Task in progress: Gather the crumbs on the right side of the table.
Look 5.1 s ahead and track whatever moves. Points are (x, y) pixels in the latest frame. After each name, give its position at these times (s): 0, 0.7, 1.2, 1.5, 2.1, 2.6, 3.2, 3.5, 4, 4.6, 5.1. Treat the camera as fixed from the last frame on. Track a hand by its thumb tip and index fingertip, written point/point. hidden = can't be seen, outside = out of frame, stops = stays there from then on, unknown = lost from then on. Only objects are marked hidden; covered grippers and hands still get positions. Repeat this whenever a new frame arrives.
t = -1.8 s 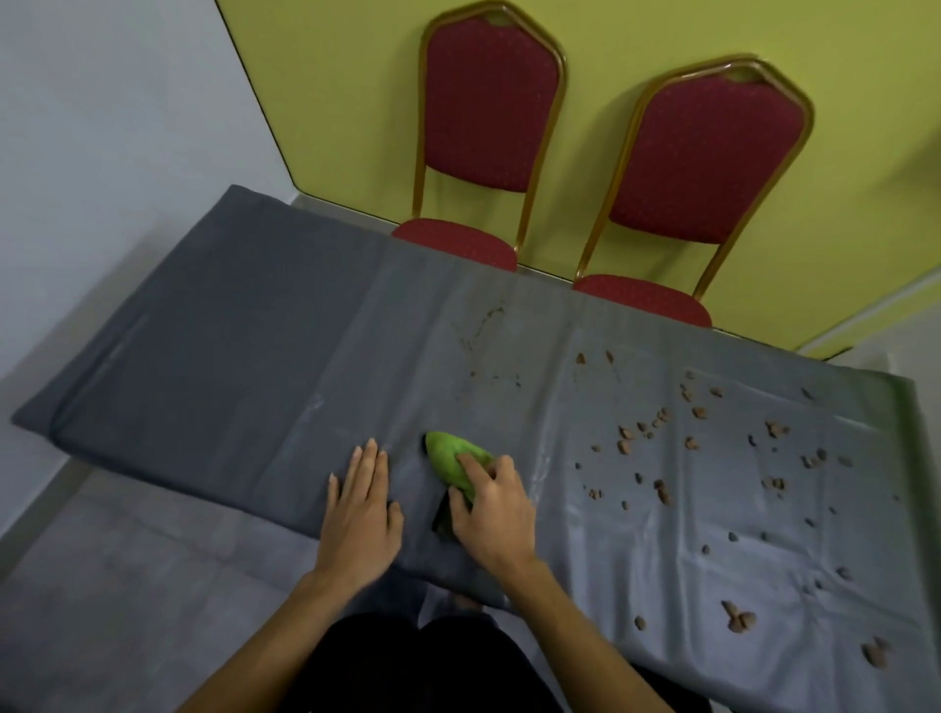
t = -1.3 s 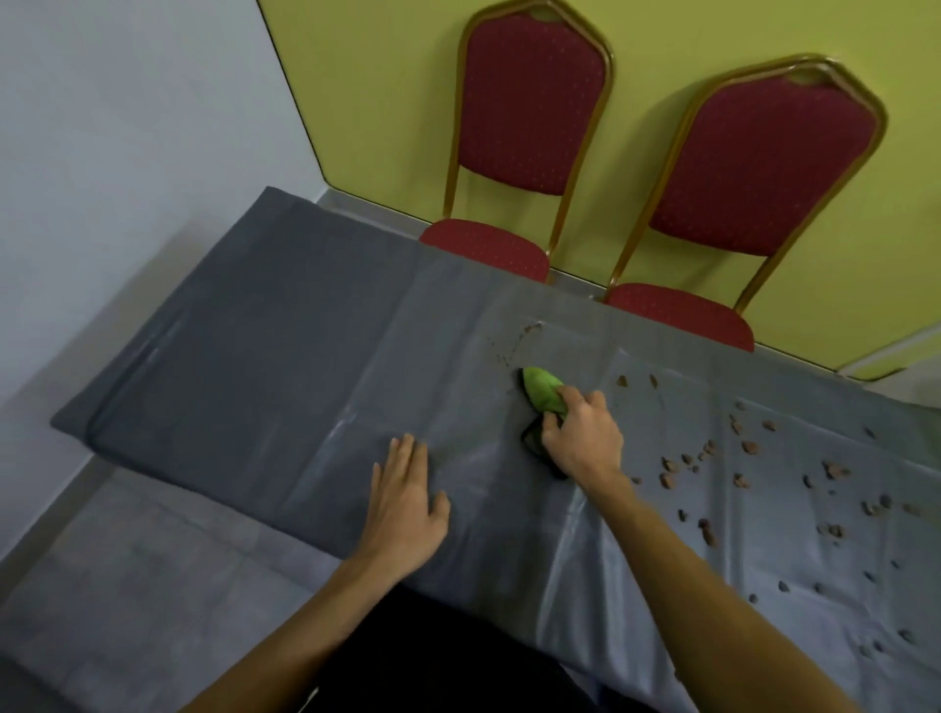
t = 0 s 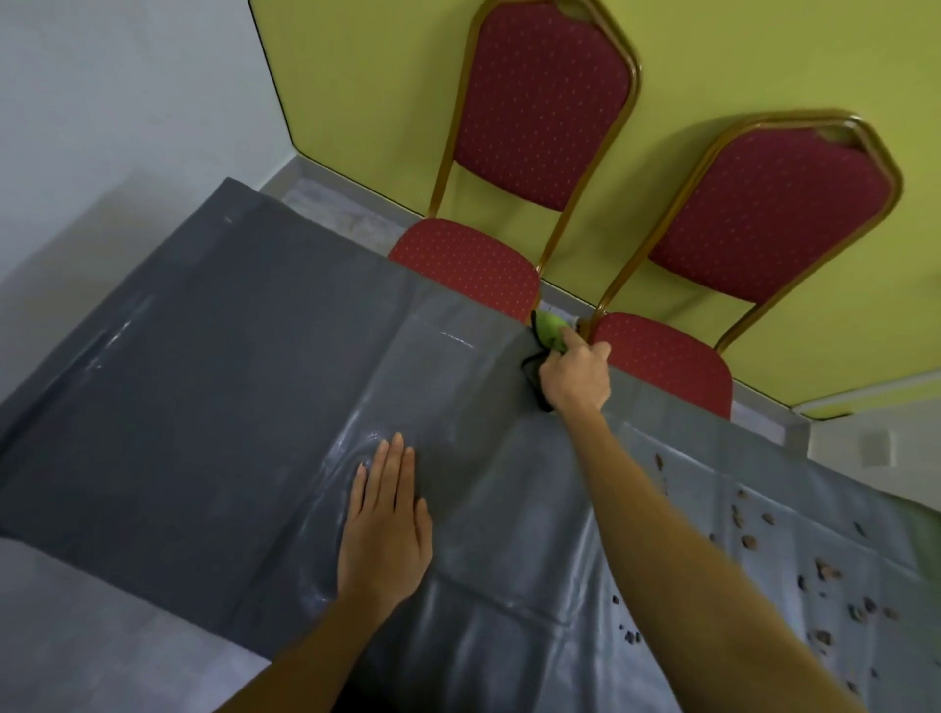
green and black cleaning cloth: (551, 335) (615, 413) (669, 441) (618, 447) (607, 396) (665, 426) (676, 480) (532, 510) (700, 456) (560, 537) (534, 570)
left hand: (416, 499)/(399, 451) (414, 502)/(400, 456) (470, 514)/(468, 462) (468, 519)/(466, 466) (470, 517)/(467, 462) (473, 513)/(471, 457) (475, 526)/(485, 463) (487, 561)/(493, 500) (492, 559)/(498, 498) (488, 557)/(493, 498) (486, 565)/(491, 508)
right hand: (561, 354)/(565, 330) (611, 445)/(623, 421) (675, 474)/(683, 442) (612, 484)/(623, 454) (595, 425)/(608, 409) (669, 452)/(679, 437) (679, 511)/(697, 492) (529, 559)/(547, 516) (711, 480)/(724, 473) (581, 572)/(589, 536) (542, 621)/(554, 580)

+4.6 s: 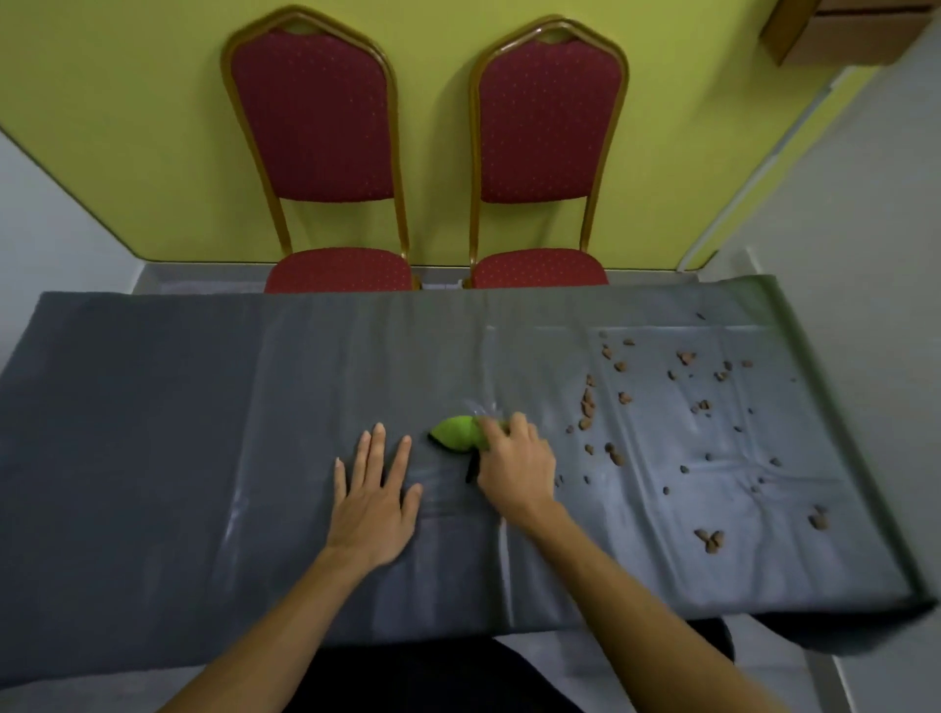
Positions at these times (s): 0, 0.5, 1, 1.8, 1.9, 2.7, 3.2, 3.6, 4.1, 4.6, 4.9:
green and black cleaning cloth: (465, 435) (453, 470) (506, 436) (505, 452) (508, 449) (508, 443) (508, 443) (511, 442) (509, 442) (516, 450) (575, 457)
right hand: (490, 452)/(488, 423) (475, 504)/(474, 470) (517, 470)/(526, 444) (516, 483)/(524, 455) (525, 472)/(532, 444) (525, 469)/(530, 439) (525, 467)/(530, 442) (524, 464)/(529, 449) (523, 463)/(530, 445) (530, 468)/(537, 439) (586, 475)/(595, 448)

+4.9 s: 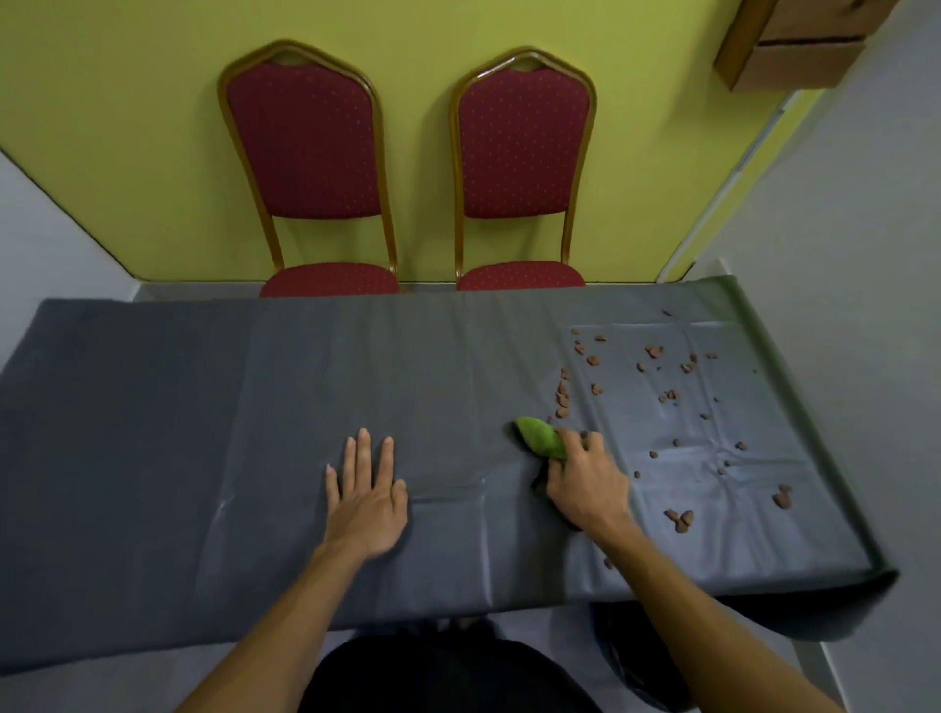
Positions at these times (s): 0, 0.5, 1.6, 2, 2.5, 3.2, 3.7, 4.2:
green and black cleaning cloth: (543, 440) (489, 466) (577, 480) (579, 517) (551, 526) (642, 483) (652, 466) (619, 493)
left hand: (397, 475)/(381, 435) (392, 473)/(373, 433) (446, 499)/(439, 453) (447, 498)/(440, 453) (437, 500)/(433, 457) (532, 505)/(511, 459) (541, 507)/(516, 462) (541, 508)/(518, 464)
right hand: (553, 455)/(562, 431) (497, 489)/(506, 465) (577, 503)/(591, 479) (591, 541)/(598, 504) (559, 554)/(562, 515) (660, 510)/(652, 476) (673, 485)/(662, 455) (639, 513)/(630, 482)

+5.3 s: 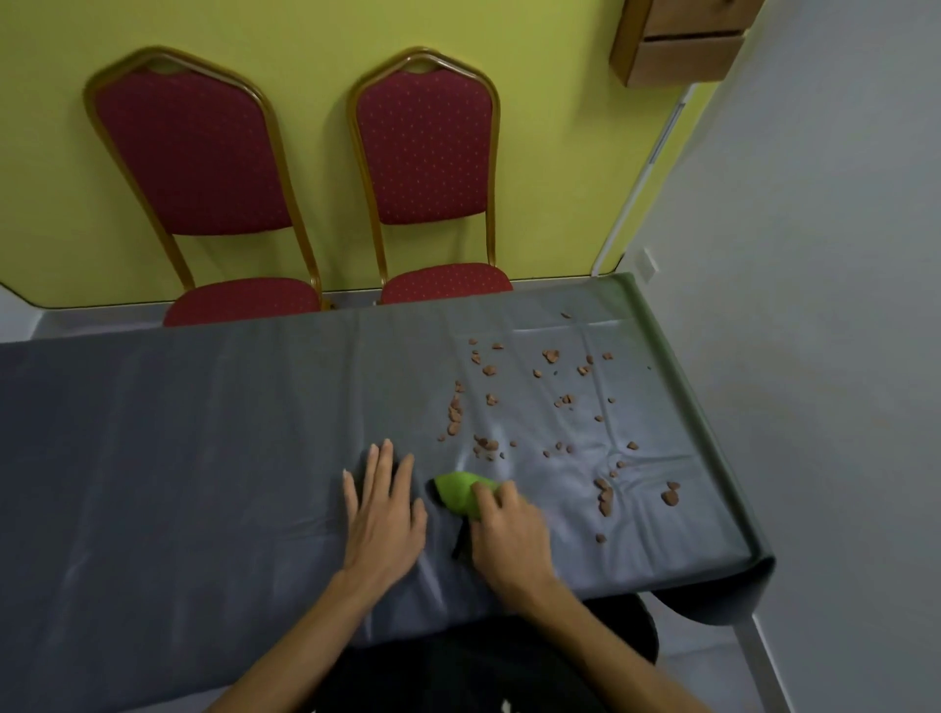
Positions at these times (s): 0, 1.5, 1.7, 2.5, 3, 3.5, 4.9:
green and black cleaning cloth: (462, 495) (442, 448) (433, 449) (468, 420) (470, 427) (459, 433) (495, 414)
left hand: (418, 499)/(406, 453) (404, 493)/(387, 455) stops
right hand: (481, 524)/(481, 503) (449, 465)/(456, 449) (446, 460)/(452, 446) (480, 430)/(482, 413) (476, 442)/(484, 425) (473, 443)/(471, 426) (504, 428)/(510, 413)

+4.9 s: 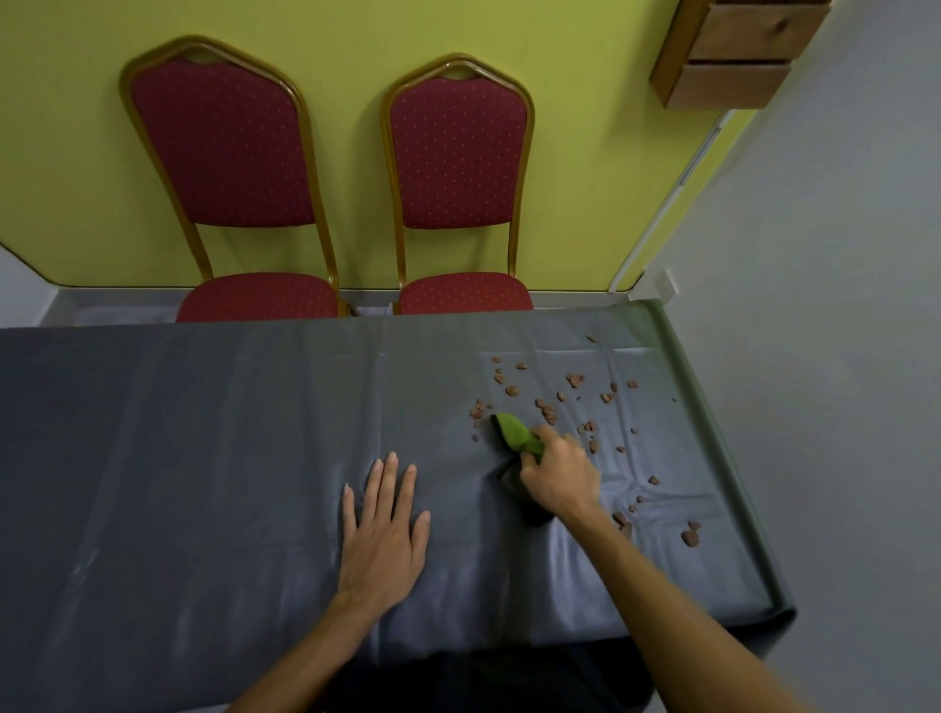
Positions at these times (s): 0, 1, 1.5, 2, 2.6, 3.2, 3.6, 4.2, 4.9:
green and black cleaning cloth: (518, 438) (511, 469) (508, 475) (496, 495) (543, 326) (507, 393) (476, 350) (469, 399) (568, 331)
brown crumbs: (576, 426) (576, 426) (576, 426) (576, 426) (576, 426) (567, 431) (567, 435) (564, 438) (591, 451)
left hand: (423, 512)/(404, 469) (422, 507)/(405, 472) (427, 509)/(407, 466) (458, 487)/(444, 449) (457, 491)/(446, 445) stops
right hand: (526, 453)/(532, 437) (515, 484)/(523, 465) (510, 492)/(521, 469) (505, 513)/(509, 489) (563, 333)/(556, 314) (533, 376)/(497, 374) (503, 355)/(476, 339) (499, 387)/(460, 389) (598, 340)/(569, 322)

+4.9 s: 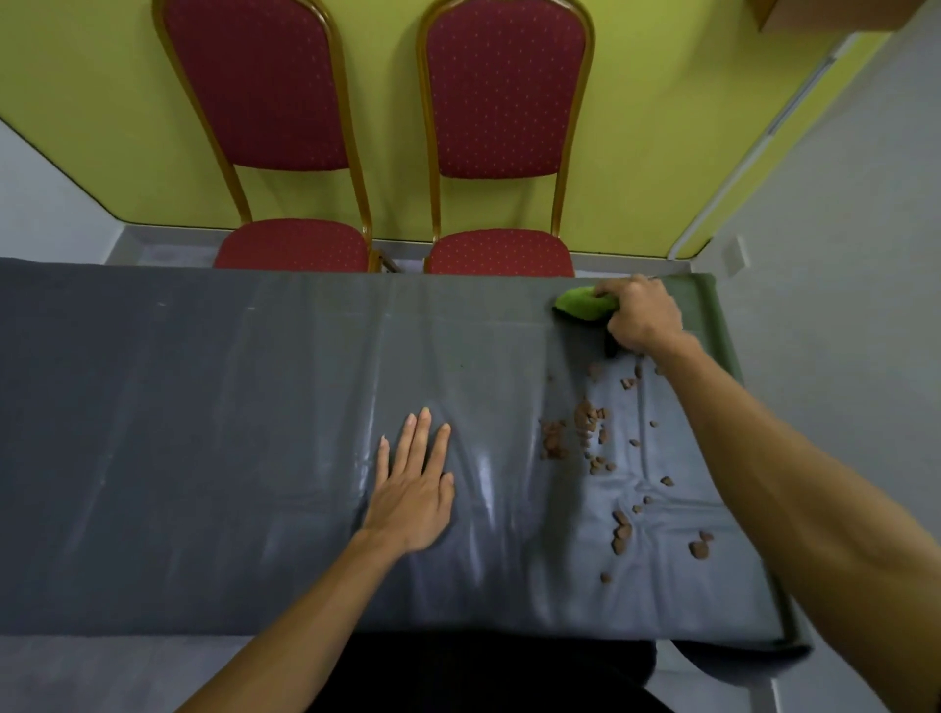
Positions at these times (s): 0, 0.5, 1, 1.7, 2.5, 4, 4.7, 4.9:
green and black cleaning cloth: (591, 306) (666, 315) (616, 381) (624, 387) (634, 386) (545, 483) (600, 457) (623, 447)
brown crumbs: (597, 442) (597, 442) (598, 448) (592, 447) (572, 471) (597, 526) stops
left hand: (445, 471)/(438, 422) (444, 470)/(435, 421) (479, 487)/(484, 433) (477, 488)/(480, 435) (480, 492)/(481, 436) (466, 499)/(453, 438) (495, 517)/(500, 462) (495, 517)/(498, 461)
right hand: (624, 319)/(594, 295) (705, 337)/(676, 309) (651, 392)/(620, 364) (665, 387)/(620, 375) (658, 410)/(647, 374) (581, 466)/(536, 473) (646, 473)/(601, 457) (660, 475)/(626, 447)

